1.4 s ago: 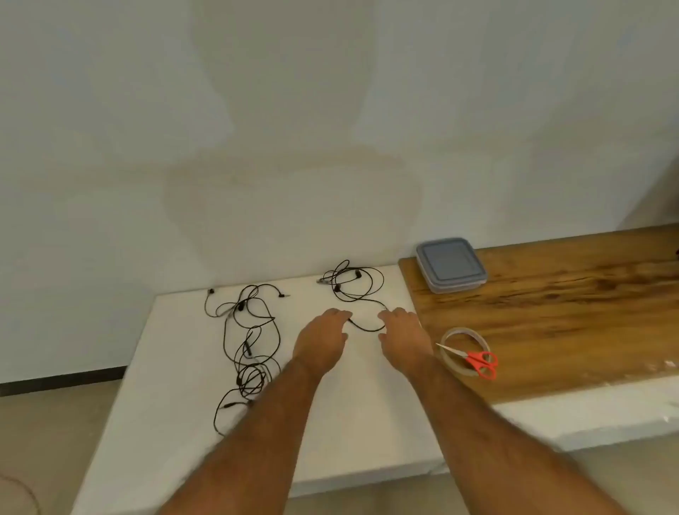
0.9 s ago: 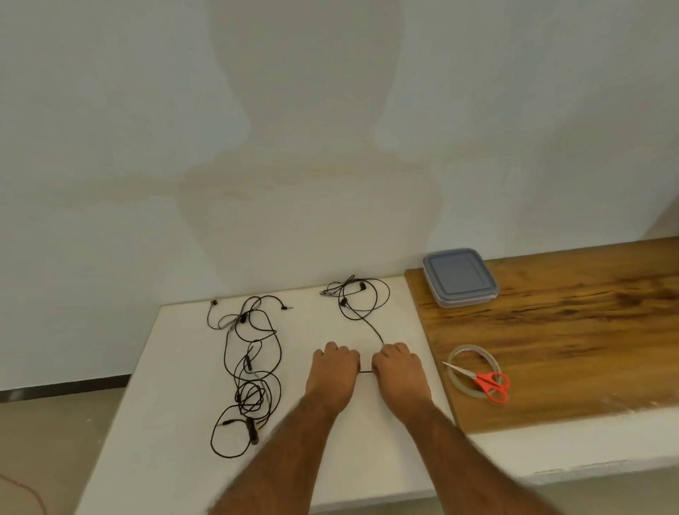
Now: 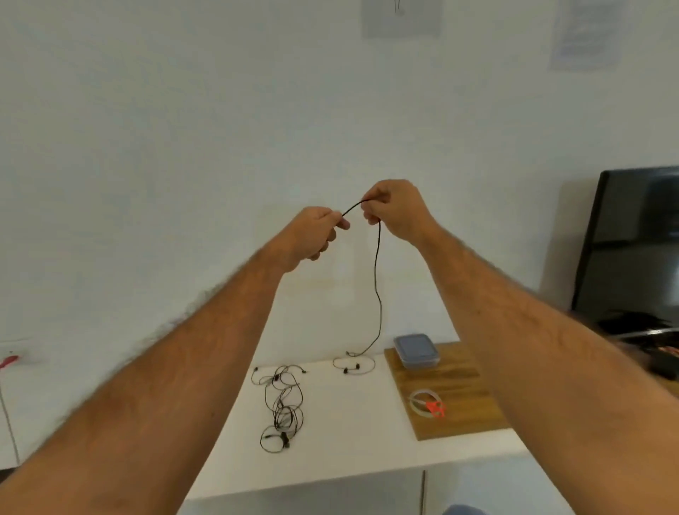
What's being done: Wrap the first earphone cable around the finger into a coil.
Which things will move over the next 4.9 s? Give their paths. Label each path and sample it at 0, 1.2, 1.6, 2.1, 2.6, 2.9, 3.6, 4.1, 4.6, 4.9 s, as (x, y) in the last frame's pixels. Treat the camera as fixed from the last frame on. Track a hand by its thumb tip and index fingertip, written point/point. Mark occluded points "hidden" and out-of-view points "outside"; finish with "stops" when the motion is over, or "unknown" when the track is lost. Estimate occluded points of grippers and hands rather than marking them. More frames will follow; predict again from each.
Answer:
black wired earphones: (377, 260) (374, 233) (395, 207) (384, 208) (375, 171) (386, 242) (397, 257) (387, 278) (397, 271) (392, 281)
left hand: (336, 213)/(346, 229) (306, 181)/(316, 193) (237, 231)/(247, 242) (312, 205)/(317, 216) (332, 177)/(338, 199) (352, 179)/(350, 213) (350, 188)/(354, 224) (346, 205)/(350, 237) (333, 212)/(355, 255) (329, 212)/(356, 256)
right hand: (366, 206)/(365, 207) (341, 196)/(334, 191) (380, 173)/(381, 177) (331, 159)/(340, 164) (370, 158)/(375, 163) (341, 208)/(338, 199) (350, 214)/(345, 210) (347, 236)/(339, 225) (366, 201)/(363, 196) (355, 219)/(358, 223)

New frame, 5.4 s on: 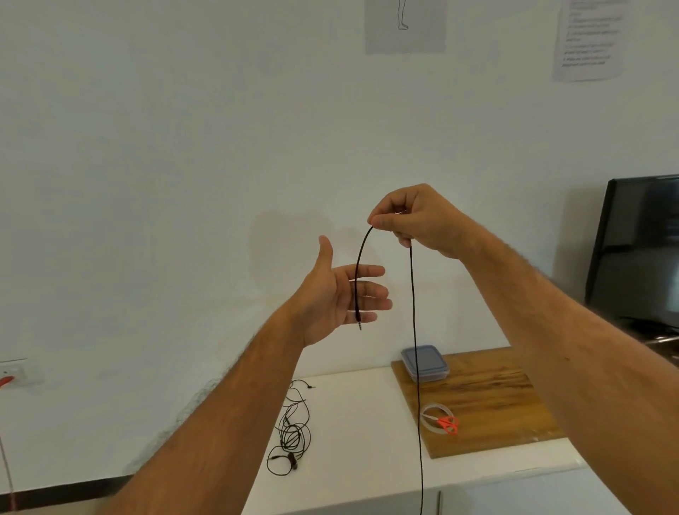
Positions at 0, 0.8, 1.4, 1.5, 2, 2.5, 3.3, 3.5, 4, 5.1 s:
black wired earphones: (413, 292) (397, 303) (381, 407) (354, 368) (401, 436) (361, 394) (337, 392) (343, 403) (372, 415) (351, 413)
left hand: (329, 239)/(385, 280) (336, 234)/(405, 276) (341, 265)/(376, 296) (337, 273)/(368, 302) (350, 328)/(368, 362) (348, 350)/(370, 402) (314, 339)/(363, 362) (336, 351)/(374, 386) (353, 364)/(385, 422) (346, 355)/(387, 415)
right hand: (374, 219)/(372, 223) (373, 220)/(370, 226) (357, 354)/(351, 368) (355, 376)/(347, 389) (354, 383)/(359, 397) (363, 368)/(354, 362) (360, 453)/(348, 445) (365, 424)/(361, 430) (373, 386)/(365, 382) (368, 401)/(365, 399)

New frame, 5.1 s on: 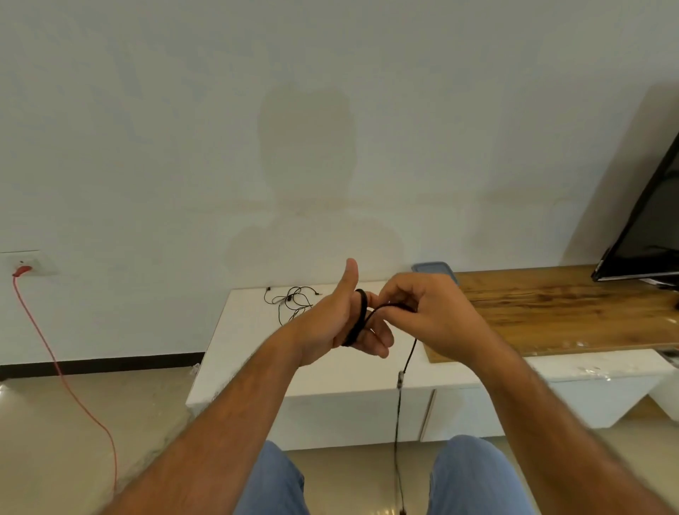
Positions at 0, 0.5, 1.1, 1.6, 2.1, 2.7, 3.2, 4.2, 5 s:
black wired earphones: (360, 319) (389, 334) (352, 294) (364, 330) (376, 326) (353, 295) (354, 332) (353, 319) (360, 329)
left hand: (358, 259)/(398, 323) (373, 261)/(412, 330) (328, 237)/(386, 274) (363, 268)/(401, 335) (366, 260)/(400, 329) (322, 238)/(384, 269) (348, 272)/(387, 326) (370, 292)/(343, 334) (348, 272)/(359, 312)
right hand: (379, 308)/(376, 306) (388, 293)/(385, 290) (368, 351)/(354, 351) (388, 320)/(382, 321) (381, 295)/(376, 291) (368, 355)/(355, 356) (387, 327)/(386, 335) (373, 319)/(364, 315) (373, 311)/(368, 313)

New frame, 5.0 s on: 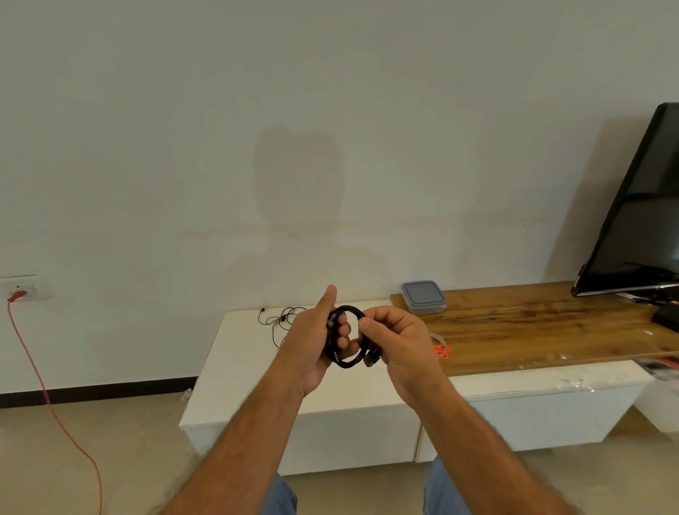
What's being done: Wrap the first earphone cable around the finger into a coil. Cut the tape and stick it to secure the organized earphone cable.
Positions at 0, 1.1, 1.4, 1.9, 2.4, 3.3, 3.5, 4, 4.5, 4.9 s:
black wired earphones: (348, 337) (372, 363) (372, 369) (373, 371) (386, 375) stops
orange-handled scissors: (441, 350) (441, 350) (441, 350) (441, 350) (441, 350) (430, 347) (430, 347) (431, 349) (426, 346) (424, 345)
left hand: (338, 287)/(347, 323) (361, 361)/(361, 357) (359, 363)/(361, 366) (362, 368)/(361, 367) (366, 352)/(365, 354) (412, 348)/(411, 341) (412, 349)/(413, 341) (412, 342)/(413, 344) (397, 350)/(401, 352) (395, 354)/(398, 359)
right hand: (361, 322)/(355, 323) (377, 357)/(376, 359) (377, 362)/(376, 365) (382, 358)/(383, 369) (420, 350)/(416, 352) (436, 346)/(434, 343) (436, 348)/(436, 341) (437, 349)/(437, 340) (428, 347)/(434, 343) (422, 346)/(428, 346)

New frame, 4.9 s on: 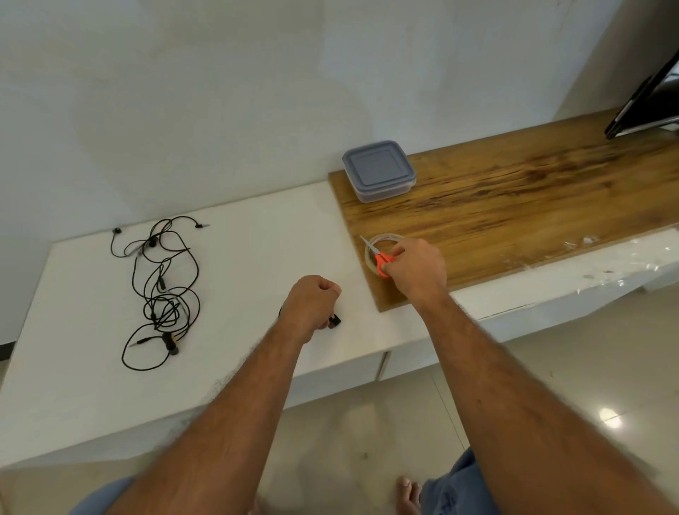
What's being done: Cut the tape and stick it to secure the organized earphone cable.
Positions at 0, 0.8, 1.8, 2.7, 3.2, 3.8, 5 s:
orange-handled scissors: (381, 258) (358, 318) (356, 295) (371, 276) (373, 270) (371, 267) (365, 270)
piece of clear tape: hidden (337, 285) (334, 283) (335, 276) (324, 275) (305, 281) (298, 284)
left hand: (334, 286)/(338, 295) (325, 291)/(323, 294) (318, 290)/(324, 296) (317, 282)/(324, 288) (306, 281)/(311, 283) (291, 283)/(298, 288) (285, 288)/(290, 286)
right hand: (378, 263)/(387, 261) (356, 316)/(355, 330) (360, 299)/(358, 304) (376, 280)/(378, 272) (377, 272)/(378, 267) (378, 268)/(377, 265) (310, 281)/(309, 283)

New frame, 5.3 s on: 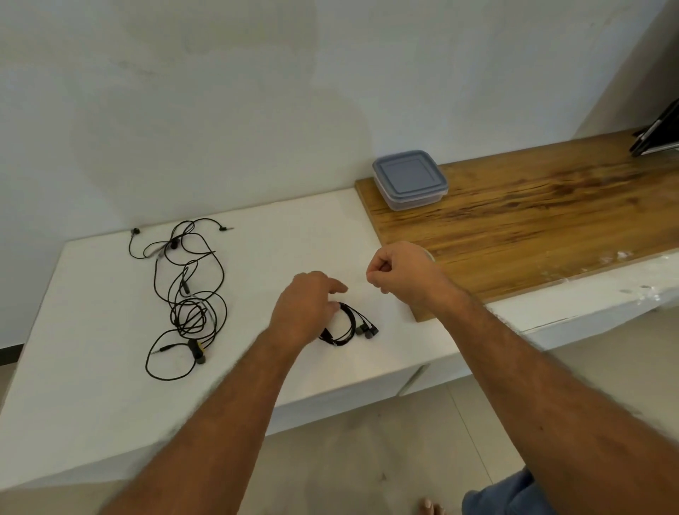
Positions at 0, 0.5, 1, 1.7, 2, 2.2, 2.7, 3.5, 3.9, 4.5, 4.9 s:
black wired earphones: (346, 324) (343, 330) (343, 332) (315, 336) (307, 344) (306, 325) (307, 315) (302, 326) (296, 324) (292, 322) (298, 326)
piece of clear tape: (363, 279) (364, 279) (338, 304) (309, 301) (302, 307) (302, 295) (310, 289) (315, 301) (310, 292) (310, 296) (311, 305)
left hand: (335, 298)/(343, 283) (343, 305)/(339, 304) (338, 303)/(337, 303) (304, 301)/(309, 318) (302, 310)/(310, 324) (304, 294)/(315, 313) (309, 290)/(306, 319) (308, 292)/(308, 321) (305, 286)/(311, 310) (306, 293)/(300, 321) (303, 304)/(305, 323)
right hand: (373, 273)/(369, 278) (374, 279)/(370, 278) (344, 306)/(341, 295) (314, 304)/(304, 288) (310, 301)/(295, 291) (312, 295)/(296, 284) (317, 289)/(310, 271) (322, 301)/(328, 305) (314, 290)/(316, 291) (313, 294)/(320, 302) (321, 300)/(307, 297)

